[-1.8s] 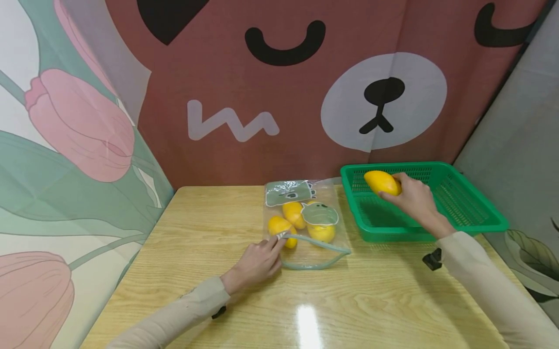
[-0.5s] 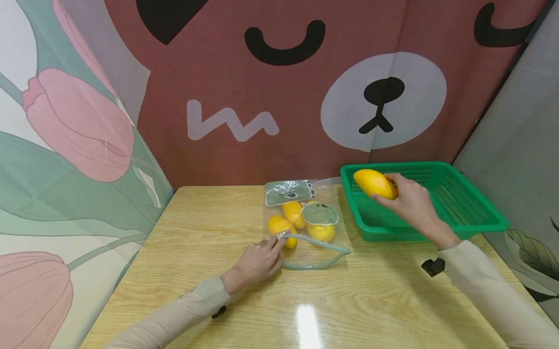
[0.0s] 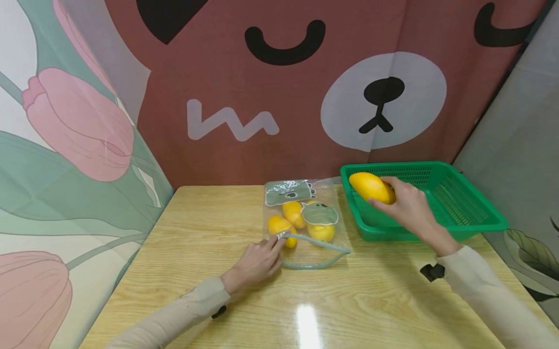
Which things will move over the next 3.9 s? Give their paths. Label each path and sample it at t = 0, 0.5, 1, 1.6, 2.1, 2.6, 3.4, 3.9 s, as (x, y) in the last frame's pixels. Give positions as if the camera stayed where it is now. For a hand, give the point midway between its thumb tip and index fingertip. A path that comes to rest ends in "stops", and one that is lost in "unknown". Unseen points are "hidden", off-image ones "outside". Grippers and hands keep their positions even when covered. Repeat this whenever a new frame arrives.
yellow mango: (371, 188) (367, 193) (362, 200) (350, 215) (343, 223) (337, 233) (328, 253) (323, 259)
right hand: (379, 190) (374, 195) (371, 202) (358, 217) (352, 226) (345, 235) (335, 254) (329, 262)

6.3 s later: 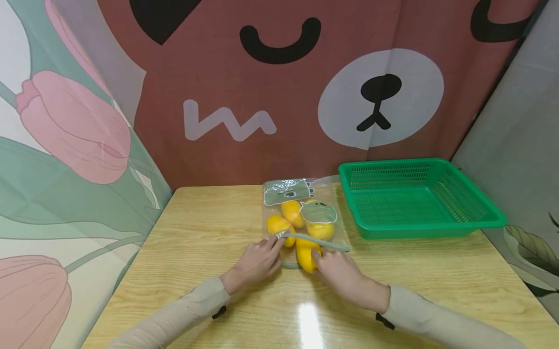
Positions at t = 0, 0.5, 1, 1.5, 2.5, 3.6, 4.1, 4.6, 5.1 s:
yellow mango: (308, 254) (305, 246) (305, 246) (303, 237) (299, 222) stops
right hand: (316, 265) (311, 257) (313, 266) (310, 264) (307, 257) (309, 264) (309, 262) (310, 258) (310, 255)

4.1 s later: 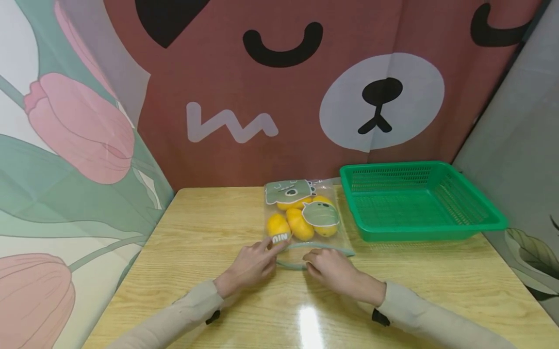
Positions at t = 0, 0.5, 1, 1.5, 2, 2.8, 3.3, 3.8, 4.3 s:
left hand: (283, 250) (280, 251) (279, 251) (276, 250) (271, 242) (266, 243) stops
right hand: (309, 263) (310, 259) (311, 256) (308, 254) (303, 253) (295, 260) (286, 264) (279, 264) (272, 265)

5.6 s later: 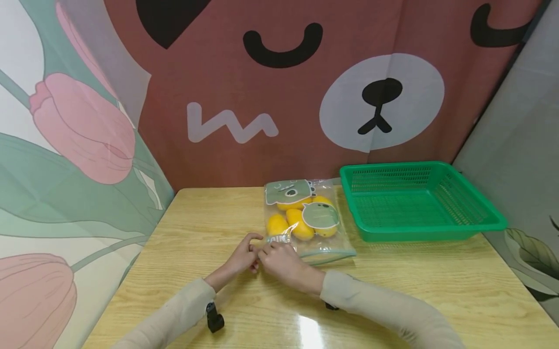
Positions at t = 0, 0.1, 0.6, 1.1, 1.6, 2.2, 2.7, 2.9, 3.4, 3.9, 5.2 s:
right hand: (266, 259) (265, 259) (272, 260) (275, 260) (278, 258) (285, 260) (286, 265) (287, 264) (289, 263) (293, 263) (308, 263)

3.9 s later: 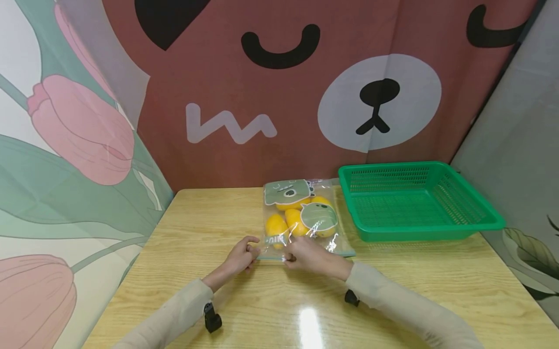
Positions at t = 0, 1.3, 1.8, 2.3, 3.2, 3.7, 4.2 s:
right hand: (292, 263) (306, 263) (310, 263) (315, 263) (326, 262) (332, 262) (342, 261)

